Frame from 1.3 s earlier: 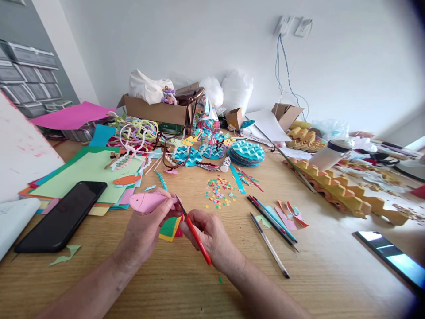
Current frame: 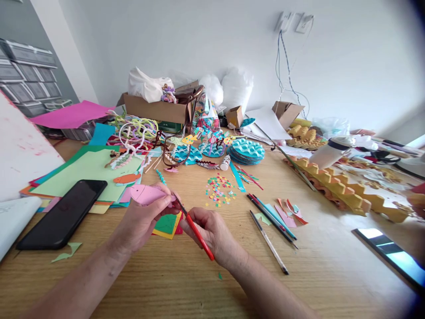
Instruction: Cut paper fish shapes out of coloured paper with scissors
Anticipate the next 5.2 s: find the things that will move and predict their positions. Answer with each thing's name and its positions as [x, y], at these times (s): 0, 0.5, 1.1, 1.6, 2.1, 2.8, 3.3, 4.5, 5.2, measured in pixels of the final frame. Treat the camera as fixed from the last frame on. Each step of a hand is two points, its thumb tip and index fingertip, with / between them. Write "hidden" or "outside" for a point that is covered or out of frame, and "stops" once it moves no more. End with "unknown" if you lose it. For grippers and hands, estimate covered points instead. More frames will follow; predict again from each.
pink paper fish: [149, 195] [148, 194] [147, 192] [160, 200] [177, 207] [177, 221] [174, 229] [163, 221] [161, 223]
red-handled scissors: [192, 225] [191, 226] [191, 227] [208, 205] [210, 203] [204, 207] [201, 209] [200, 222] [200, 224]
left hand: [175, 197]/[173, 201] [174, 197]/[170, 199] [172, 197]/[168, 200] [183, 203]/[180, 210] [173, 192]/[182, 195] [192, 219]/[188, 228] [193, 213]/[184, 218] [182, 205]/[178, 214] [180, 205]/[174, 215]
right hand: [175, 222]/[190, 234] [175, 223]/[191, 235] [175, 225]/[190, 237] [187, 214]/[196, 206] [191, 213]/[200, 206] [191, 217]/[196, 211] [178, 220]/[193, 213] [186, 224]/[198, 235] [187, 226]/[201, 234]

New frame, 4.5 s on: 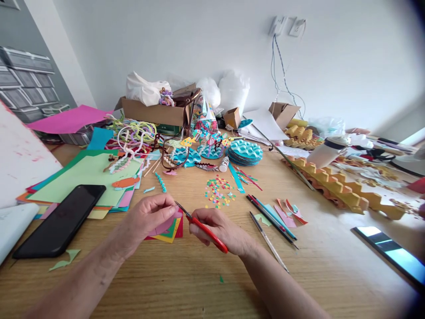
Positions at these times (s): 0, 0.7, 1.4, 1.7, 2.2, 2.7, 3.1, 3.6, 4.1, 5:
pink paper fish: [163, 225] [161, 227] [159, 226] [159, 227] [157, 226] [158, 227] [164, 220] [177, 225] [182, 214] [173, 203]
red-handled scissors: [200, 225] [199, 227] [199, 229] [199, 229] [198, 229] [201, 230] [206, 208] [196, 215] [203, 209] [205, 205]
left hand: [181, 208]/[177, 218] [180, 208]/[174, 218] [179, 211]/[171, 220] [178, 210]/[170, 220] [178, 211]/[171, 220] [178, 212]/[171, 222] [178, 205]/[174, 213] [182, 205]/[177, 208] [189, 214]/[189, 213] [172, 201]/[169, 204]
right hand: [186, 228]/[198, 238] [186, 230]/[201, 238] [185, 229]/[201, 239] [184, 229]/[202, 237] [185, 231]/[204, 236] [185, 234]/[202, 239] [190, 214]/[198, 217] [176, 235]/[188, 218] [183, 223]/[193, 212] [191, 213]/[194, 210]

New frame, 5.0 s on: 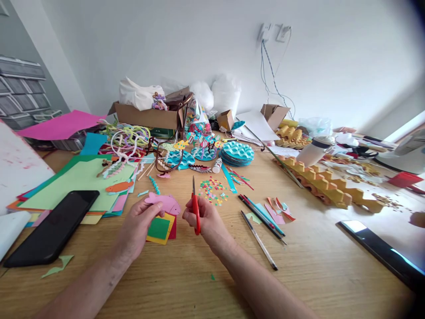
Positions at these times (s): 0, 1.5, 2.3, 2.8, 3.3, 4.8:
pink paper fish: [165, 205] [159, 200] [183, 212] [174, 225] [170, 213] [116, 180]
red-handled scissors: [195, 206] [178, 258] [183, 259] stops
left hand: [164, 203]/[161, 206] [162, 199]/[156, 196] [183, 216]/[184, 217] [179, 215]/[172, 220] [168, 204]/[165, 210] [112, 176]/[112, 173]
right hand: [183, 214]/[186, 211] [178, 246]/[183, 247] [188, 205]/[191, 208] [177, 222]/[177, 218] [180, 215]/[182, 217] [177, 232]/[174, 239]

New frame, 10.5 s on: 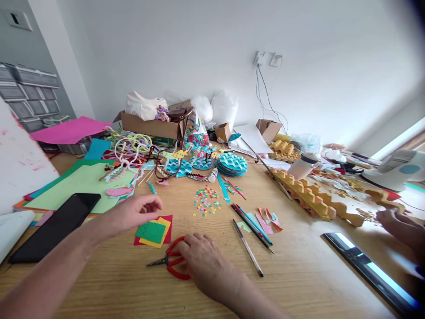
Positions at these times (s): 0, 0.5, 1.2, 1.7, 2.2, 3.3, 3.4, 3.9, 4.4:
red-handled scissors: [173, 259] [187, 236] [192, 222] [197, 219] [193, 218] [203, 241] [210, 247] [231, 241] [231, 241]
small green paper with fish drawing: [151, 232] [153, 232] [171, 223] [179, 216] [171, 216] [148, 198] [151, 200] [165, 212] [172, 224]
clear pen with black ends: [248, 247] [248, 247] [248, 247] [248, 247] [248, 247] [248, 247] [248, 247] [244, 240] [231, 249]
left hand: [160, 217]/[162, 218] [141, 232]/[150, 225] [168, 227]/[163, 228] [175, 216]/[174, 218] [170, 214]/[172, 217] [156, 200]/[151, 199] [157, 199]/[154, 200] [170, 211]/[168, 209] [170, 224]/[167, 218]
right hand: [190, 263]/[180, 258] [189, 238]/[186, 239] [175, 228]/[186, 217] [183, 216]/[191, 215] [178, 219]/[188, 217] [207, 241]/[208, 246] [216, 246]/[217, 251] [233, 243]/[235, 245] [235, 251]/[226, 245]

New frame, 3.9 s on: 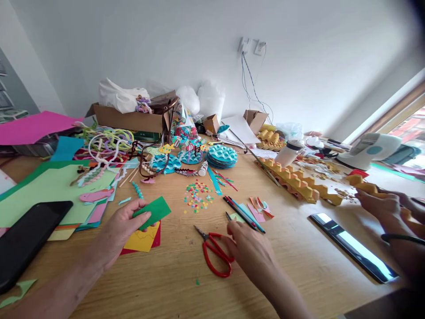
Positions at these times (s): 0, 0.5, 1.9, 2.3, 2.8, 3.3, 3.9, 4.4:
small green paper with fish drawing: [152, 213] [161, 225] [174, 249] stops
clear pen with black ends: [238, 233] [224, 245] [198, 260] [200, 258] [196, 250] [192, 261] [182, 262] [182, 260]
left hand: [155, 212]/[154, 210] [157, 226]/[154, 219] [139, 258]/[157, 238] [143, 255]/[156, 236] [153, 284]/[170, 266] [161, 279]/[174, 263] stops
right hand: [227, 237]/[229, 238] [229, 244]/[220, 240] [205, 263]/[183, 257] [202, 241]/[192, 242] [193, 239]/[197, 247] [187, 256]/[185, 254] [185, 263]/[178, 262] [183, 263]/[176, 261]

